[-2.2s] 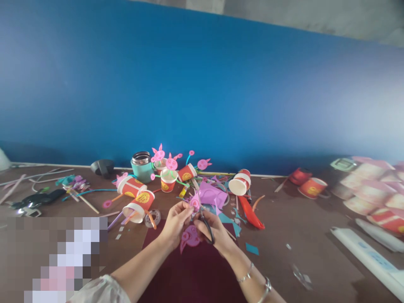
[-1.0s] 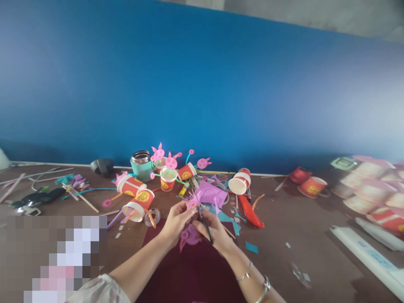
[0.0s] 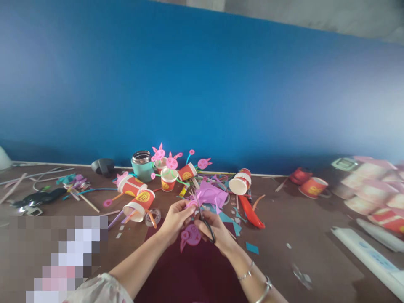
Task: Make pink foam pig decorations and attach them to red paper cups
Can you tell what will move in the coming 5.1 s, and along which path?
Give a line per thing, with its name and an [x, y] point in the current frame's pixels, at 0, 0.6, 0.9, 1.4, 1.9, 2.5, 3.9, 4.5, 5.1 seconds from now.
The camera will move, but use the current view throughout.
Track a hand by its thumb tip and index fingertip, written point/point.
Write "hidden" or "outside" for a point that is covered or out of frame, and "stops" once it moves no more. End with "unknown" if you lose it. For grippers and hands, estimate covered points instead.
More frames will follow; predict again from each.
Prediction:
right hand: [194, 221]/[196, 224] [194, 221]/[196, 224] [195, 219]/[197, 225] [194, 221]/[195, 223] [194, 220]/[196, 224] [194, 221]/[196, 225] [194, 223]/[196, 214] stops

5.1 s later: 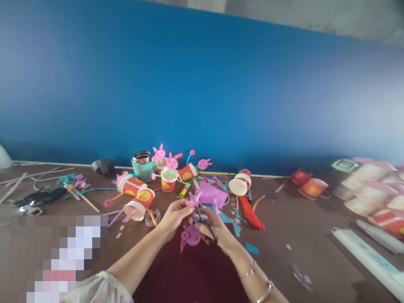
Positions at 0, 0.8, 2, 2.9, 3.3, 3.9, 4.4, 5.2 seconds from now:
black-handled scissors: [205, 222] [205, 223] [206, 222] [206, 222] [206, 223] [214, 214] [208, 216] [209, 219]
small pink foam cutout: [192, 203] [192, 204] [193, 204] [191, 204] [191, 204] [190, 216] [186, 241] [186, 241]
left hand: [197, 206]/[192, 210] [197, 207]/[191, 213] [197, 207]/[191, 212] [196, 207]/[191, 212] [196, 208]/[191, 213] [200, 220]/[198, 219] [174, 235]/[179, 227] [133, 211]/[136, 202]
right hand: [194, 224]/[195, 214] [194, 225]/[195, 215] [194, 226]/[196, 216] [195, 225]/[195, 216] [196, 225]/[196, 216] [204, 215]/[208, 211] [204, 218]/[209, 214] [212, 216]/[207, 212]

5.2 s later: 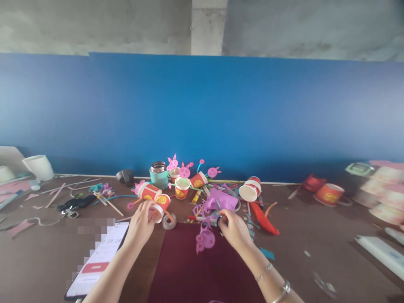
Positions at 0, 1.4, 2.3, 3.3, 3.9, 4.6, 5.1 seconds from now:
pink foam pig face: [208, 239] hidden [216, 211] hidden hidden hidden hidden
red paper cup with purple and orange straws: [159, 207] [193, 229] [178, 212] [178, 205] stops
white tape roll: hidden hidden hidden hidden [212, 197] [211, 206] [213, 206]
left hand: [152, 214]/[155, 205] [188, 215]/[187, 219] [180, 228]/[181, 235] [204, 220]/[208, 218] [202, 220]/[200, 203] [199, 213]/[201, 217] [203, 221]/[207, 204]
right hand: [224, 220]/[219, 216] [221, 209]/[224, 210] [222, 210]/[222, 209] [232, 205]/[227, 204] [215, 204]/[216, 207] [212, 217]/[212, 219] [213, 216]/[212, 218]

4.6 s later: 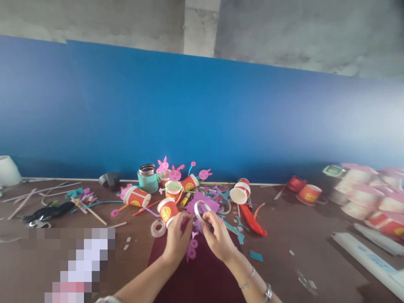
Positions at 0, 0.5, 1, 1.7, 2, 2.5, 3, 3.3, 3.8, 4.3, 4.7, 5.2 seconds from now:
red paper cup with purple and orange straws: [168, 211] [168, 211] [168, 211] [168, 211] [168, 211] [168, 211] [172, 217] [175, 218] [177, 234] [193, 233] stops
white tape roll: [203, 211] [205, 211] [203, 214] [203, 221] [200, 219] hidden hidden hidden hidden hidden hidden hidden
left hand: [191, 219]/[192, 223] [194, 226]/[198, 209] [193, 224]/[195, 225] [194, 223]/[196, 226] [191, 220]/[192, 225] [195, 222]/[195, 229] [173, 210]/[174, 203] [165, 206]/[165, 207] [183, 219]/[177, 222] [194, 229]/[198, 232] stops
right hand: [203, 223]/[204, 225] [204, 222]/[203, 223] [203, 225]/[199, 225] [202, 225]/[200, 227] [208, 217]/[209, 223] [204, 223]/[201, 222] [206, 217]/[206, 222] [208, 216]/[207, 219] [205, 216]/[205, 220] [199, 208]/[199, 210] stops

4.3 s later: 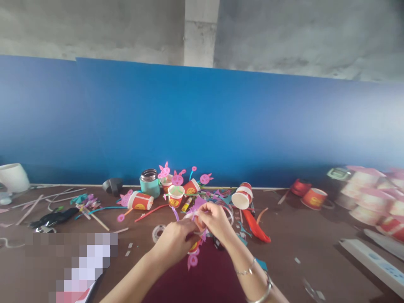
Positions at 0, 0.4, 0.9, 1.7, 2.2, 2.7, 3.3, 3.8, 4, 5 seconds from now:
red paper cup with purple and orange straws: [193, 238] [193, 240] [193, 240] [195, 238] [194, 242] [194, 251] [196, 265] [194, 238] [193, 233] [189, 234]
left hand: [194, 234]/[199, 237] [195, 233]/[198, 238] [196, 234]/[198, 238] [198, 237]/[202, 239] [190, 217]/[192, 218] [195, 231]/[190, 235] [194, 233]/[193, 241] [194, 217]/[191, 228] [192, 215]/[190, 223] [187, 220]/[191, 224]
right hand: [200, 213]/[199, 215] [199, 213]/[199, 217] [197, 213]/[198, 216] [194, 215]/[196, 217] [192, 217]/[200, 222] [191, 222]/[193, 227] [197, 230]/[197, 228] [206, 210]/[204, 214] [198, 215]/[197, 223] [195, 218]/[192, 223]

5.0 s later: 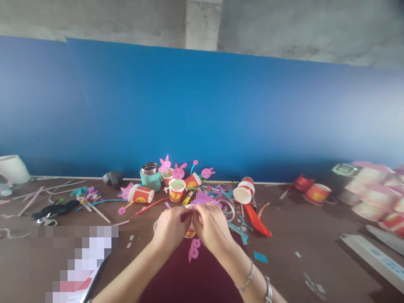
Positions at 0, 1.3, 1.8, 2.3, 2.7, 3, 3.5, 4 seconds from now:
red paper cup with purple and orange straws: [191, 229] [186, 233] [181, 245] [176, 245] [180, 236] [181, 235] [184, 236] [183, 231]
yellow glue bottle: [187, 199] [187, 199] [187, 199] [186, 197] [198, 197] [204, 192] [188, 204] [193, 195]
left hand: [189, 215]/[192, 219] [184, 217]/[184, 224] [180, 223]/[181, 228] [175, 224]/[179, 229] [177, 217]/[178, 221] [178, 217]/[179, 221] [180, 215]/[179, 220] [181, 213]/[180, 218]
right hand: [196, 212]/[194, 217] [228, 203]/[223, 203] [212, 205]/[207, 209] [190, 202]/[185, 202] [200, 200]/[197, 198] [202, 193]/[203, 193] [191, 212]/[185, 205] [197, 202]/[192, 196]

